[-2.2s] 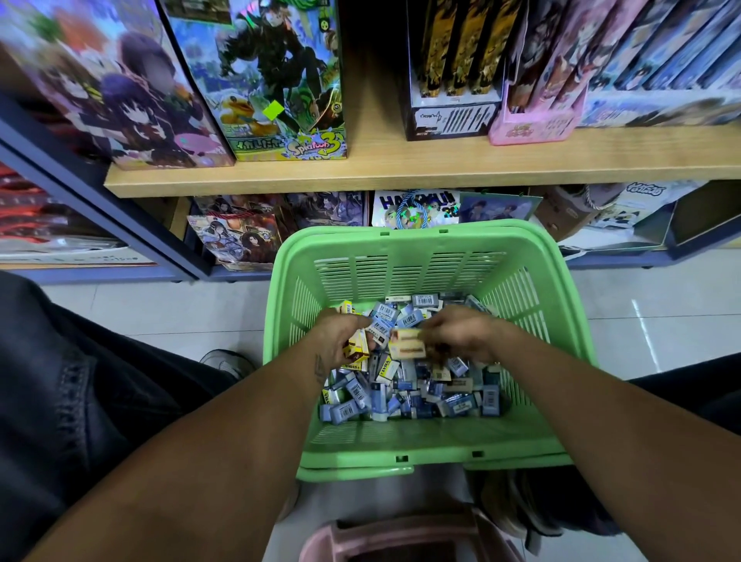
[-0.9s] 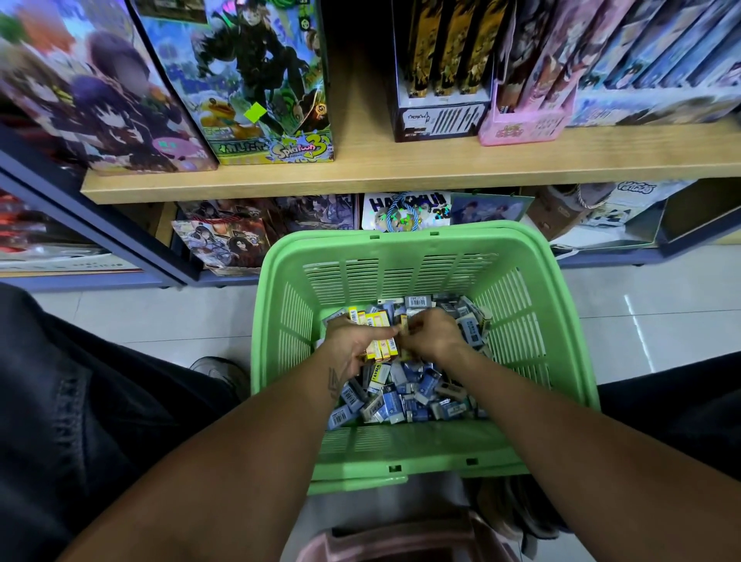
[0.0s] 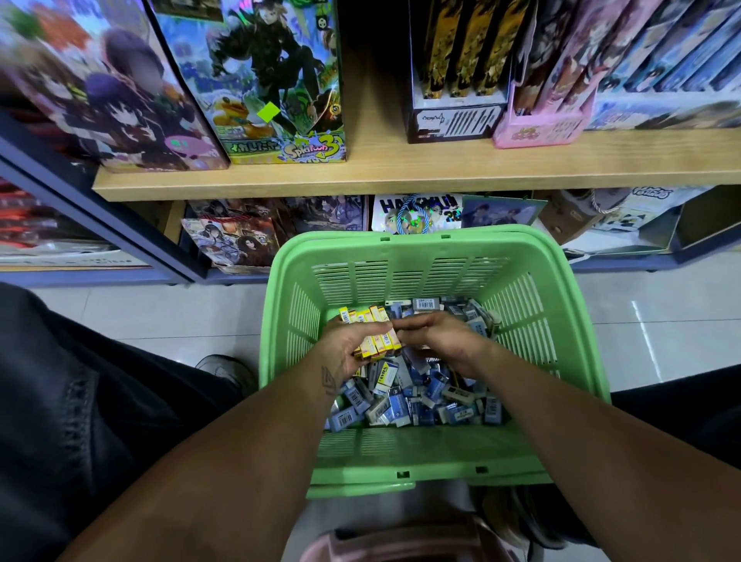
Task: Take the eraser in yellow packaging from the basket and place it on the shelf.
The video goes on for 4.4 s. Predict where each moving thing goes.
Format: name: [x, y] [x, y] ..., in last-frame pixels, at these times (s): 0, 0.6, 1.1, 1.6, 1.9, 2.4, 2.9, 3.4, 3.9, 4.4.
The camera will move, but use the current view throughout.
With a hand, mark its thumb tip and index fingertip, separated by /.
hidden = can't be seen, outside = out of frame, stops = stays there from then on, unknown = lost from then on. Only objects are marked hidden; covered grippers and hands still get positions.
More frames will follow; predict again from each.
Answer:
bunch of yellow erasers: [372, 331] [363, 334] [379, 296] [417, 77] hidden hidden hidden hidden hidden hidden
purple and white eraser: hidden hidden [432, 302] [579, 12] hidden hidden hidden hidden outside hidden
left hand: [409, 326]/[379, 326] [386, 333]/[354, 323] [424, 300]/[383, 271] [485, 112]/[476, 47] unknown
right hand: [401, 338]/[393, 328] [405, 370]/[398, 346] [435, 318]/[429, 295] [549, 80]/outside unknown

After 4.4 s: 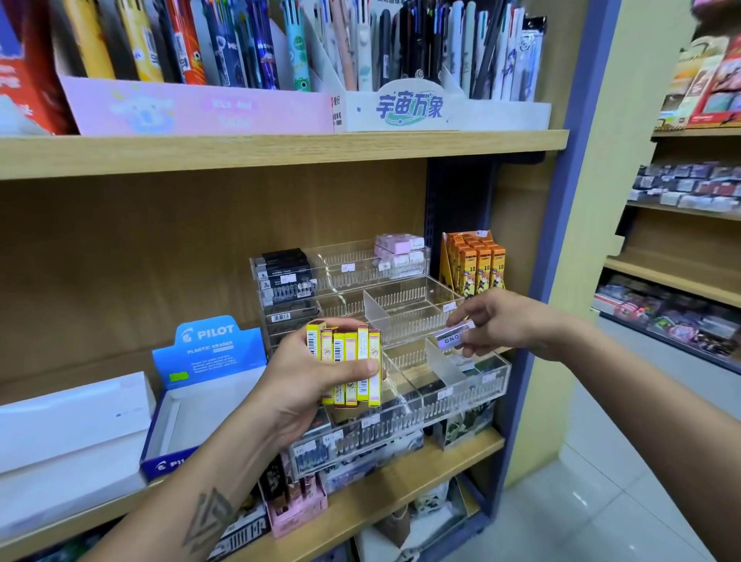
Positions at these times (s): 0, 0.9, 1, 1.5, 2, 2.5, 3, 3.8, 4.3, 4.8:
bunch of yellow erasers: [345, 365] [351, 369] [351, 368] [342, 350] [288, 286] [284, 289] [293, 293] [285, 294] stops
purple and white eraser: [454, 336] [453, 352] [453, 355] [452, 363] stops
yellow eraser: hidden hidden hidden [371, 350] [336, 256] [339, 316] [340, 323] hidden hidden hidden
yellow eraser: hidden hidden hidden hidden hidden hidden hidden [303, 300] [305, 302] [336, 312]
left hand: [378, 378]/[367, 336] [381, 384]/[369, 339] [381, 385]/[369, 339] [371, 357]/[353, 318] [319, 277]/[306, 272] [312, 278]/[297, 279] [317, 281]/[307, 279] [306, 272]/[304, 281] stops
right hand: [462, 338]/[453, 331] [475, 362]/[467, 372] [474, 355]/[464, 362] [375, 330]/[370, 312] [346, 285]/[336, 243] [351, 312]/[340, 311] [325, 294]/[308, 279] [364, 314]/[349, 323] [308, 300]/[305, 280] [353, 304]/[335, 304]

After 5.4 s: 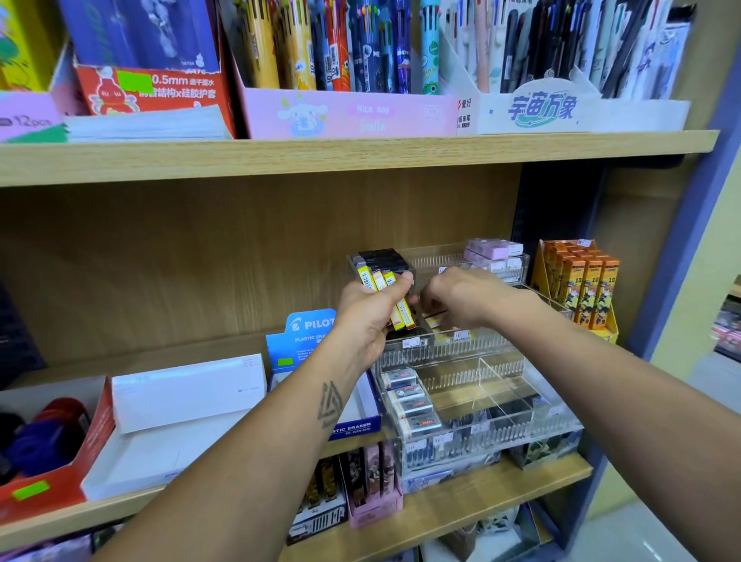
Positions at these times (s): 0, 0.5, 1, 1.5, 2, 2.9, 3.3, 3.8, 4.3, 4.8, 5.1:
bunch of yellow erasers: [388, 295] [389, 295] [376, 291] [379, 295] [380, 294] [370, 291] [372, 289] [382, 284] [450, 329] [452, 335] [452, 344]
yellow eraser: [401, 301] [402, 301] [407, 287] [452, 326] [455, 346] [458, 347] hidden hidden hidden hidden hidden
yellow eraser: hidden hidden hidden [387, 299] [389, 299] [445, 315] [448, 330] [450, 325] hidden hidden hidden
left hand: [414, 279]/[409, 281] [415, 281]/[409, 281] [409, 283]/[405, 279] [405, 275]/[403, 282] [407, 278]/[404, 284] [376, 256]/[397, 279] [377, 256]/[401, 280] [390, 247]/[411, 267] [418, 329]/[414, 336] [417, 331]/[416, 332] [401, 333]/[412, 327]
right hand: [447, 316]/[433, 309] [447, 317]/[438, 314] [408, 318]/[400, 297] [472, 316]/[448, 312] [468, 311]/[445, 338] [464, 298]/[441, 303] [453, 312]/[443, 314] [400, 309]/[389, 285] [472, 319]/[456, 316] [475, 315]/[451, 327] [462, 311]/[431, 313]

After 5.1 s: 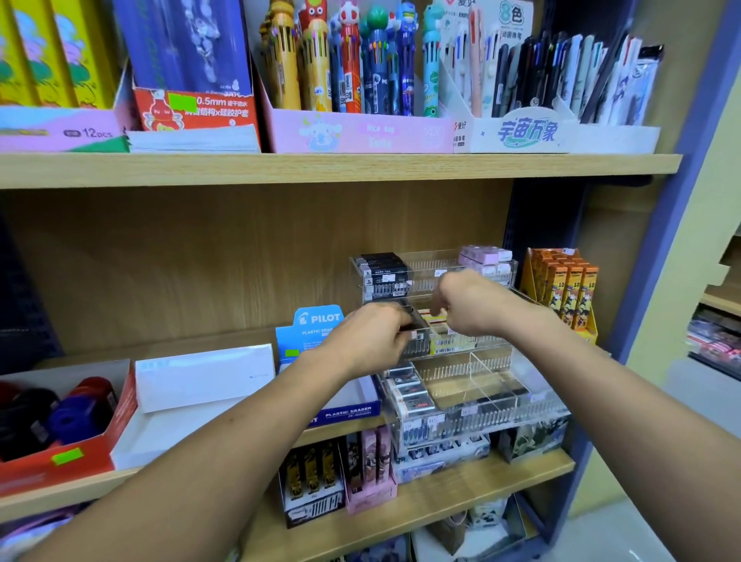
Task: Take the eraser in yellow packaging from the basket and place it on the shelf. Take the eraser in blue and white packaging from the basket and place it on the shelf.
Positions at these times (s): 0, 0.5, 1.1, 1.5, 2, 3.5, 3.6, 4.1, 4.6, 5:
dark blue eraser: hidden hidden hidden hidden hidden [303, 561] [302, 526] [437, 267] hidden hidden
blue and white eraser: hidden hidden hidden hidden hidden outside outside [376, 296] [406, 246] [401, 252]
white eraser with barcode: hidden hidden hidden hidden hidden outside outside [345, 306] [384, 256] [379, 264]
left hand: [400, 327]/[410, 323] outside outside outside outside outside/[284, 542] [267, 529]/[281, 499] [386, 280]/[383, 270] [413, 240]/[408, 237] [408, 243]/[401, 235]
right hand: [455, 309]/[427, 311] outside outside outside outside outside [297, 544]/[297, 524] [431, 280]/[435, 271] [419, 263]/[426, 261] [423, 269]/[427, 264]

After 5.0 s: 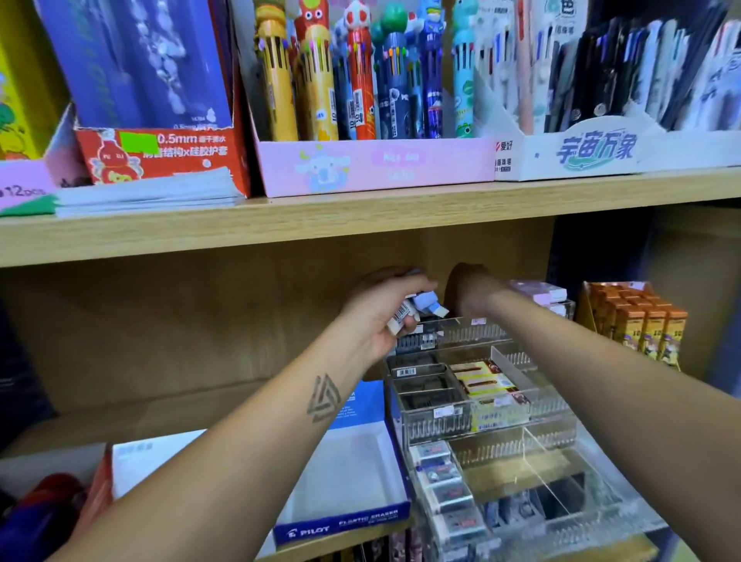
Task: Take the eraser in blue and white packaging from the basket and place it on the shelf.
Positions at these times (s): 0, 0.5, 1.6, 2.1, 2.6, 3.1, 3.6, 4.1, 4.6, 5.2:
blue and white eraser: [430, 304] [409, 347] [550, 363] [537, 370] [541, 369] [545, 368] stops
blue eraser: hidden hidden [482, 362] [496, 363] [478, 358] [460, 344] [467, 305] hidden hidden hidden
blue eraser: hidden hidden hidden hidden [466, 369] [440, 357] [416, 325] [414, 336] [414, 343] [424, 350]
light blue and white eraser: hidden hidden hidden hidden hidden [421, 345] [390, 314] [388, 325] [384, 331] [400, 349]
white eraser with barcode: [402, 316] [378, 369] [451, 378] [465, 379] [442, 384] [411, 370] [385, 339] [381, 352] [380, 359] [391, 373]
left hand: [437, 290]/[428, 279] [419, 331]/[414, 322] [504, 347]/[490, 344] [517, 347]/[497, 340] [481, 341]/[479, 337] [450, 337]/[456, 345] [412, 313]/[412, 309] [407, 327]/[405, 321] [405, 335]/[405, 327] [423, 336]/[426, 332]
right hand: [454, 311]/[459, 306] [428, 363]/[412, 330] [582, 354]/[563, 352] [555, 368]/[546, 368] [485, 366]/[477, 340] [459, 368]/[455, 345] [485, 298]/[486, 299] [485, 296]/[478, 298] [453, 309]/[450, 307] [427, 352]/[424, 336]

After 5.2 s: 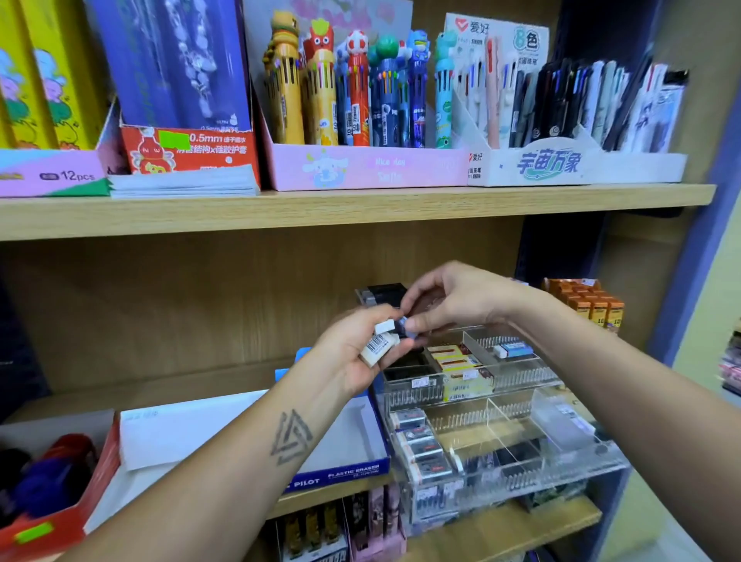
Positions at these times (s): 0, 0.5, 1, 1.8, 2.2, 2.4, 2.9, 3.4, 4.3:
blue eraser: [406, 328] [448, 292] hidden hidden hidden hidden hidden hidden hidden
light blue and white eraser: [386, 327] [393, 315] [387, 316] [421, 323] [460, 345] [493, 363] [535, 417] [519, 430] [523, 429]
white eraser with barcode: [377, 348] [381, 340] [379, 343] [385, 355] [405, 362] [437, 361] [467, 397] [462, 396] [432, 314]
left hand: [406, 316]/[408, 313] [410, 294]/[408, 312] [392, 316]/[404, 323] [404, 321]/[405, 318] [444, 330]/[438, 322] [486, 338]/[462, 327] [481, 382]/[487, 372] [472, 379]/[478, 355] [420, 316]/[421, 316]
right hand: [409, 328]/[406, 316] [461, 288]/[461, 284] [466, 307]/[460, 299] [423, 339]/[415, 314] [456, 352]/[453, 328] [504, 381]/[470, 335] [531, 425]/[543, 401] [526, 412]/[529, 413] [439, 321]/[436, 307]

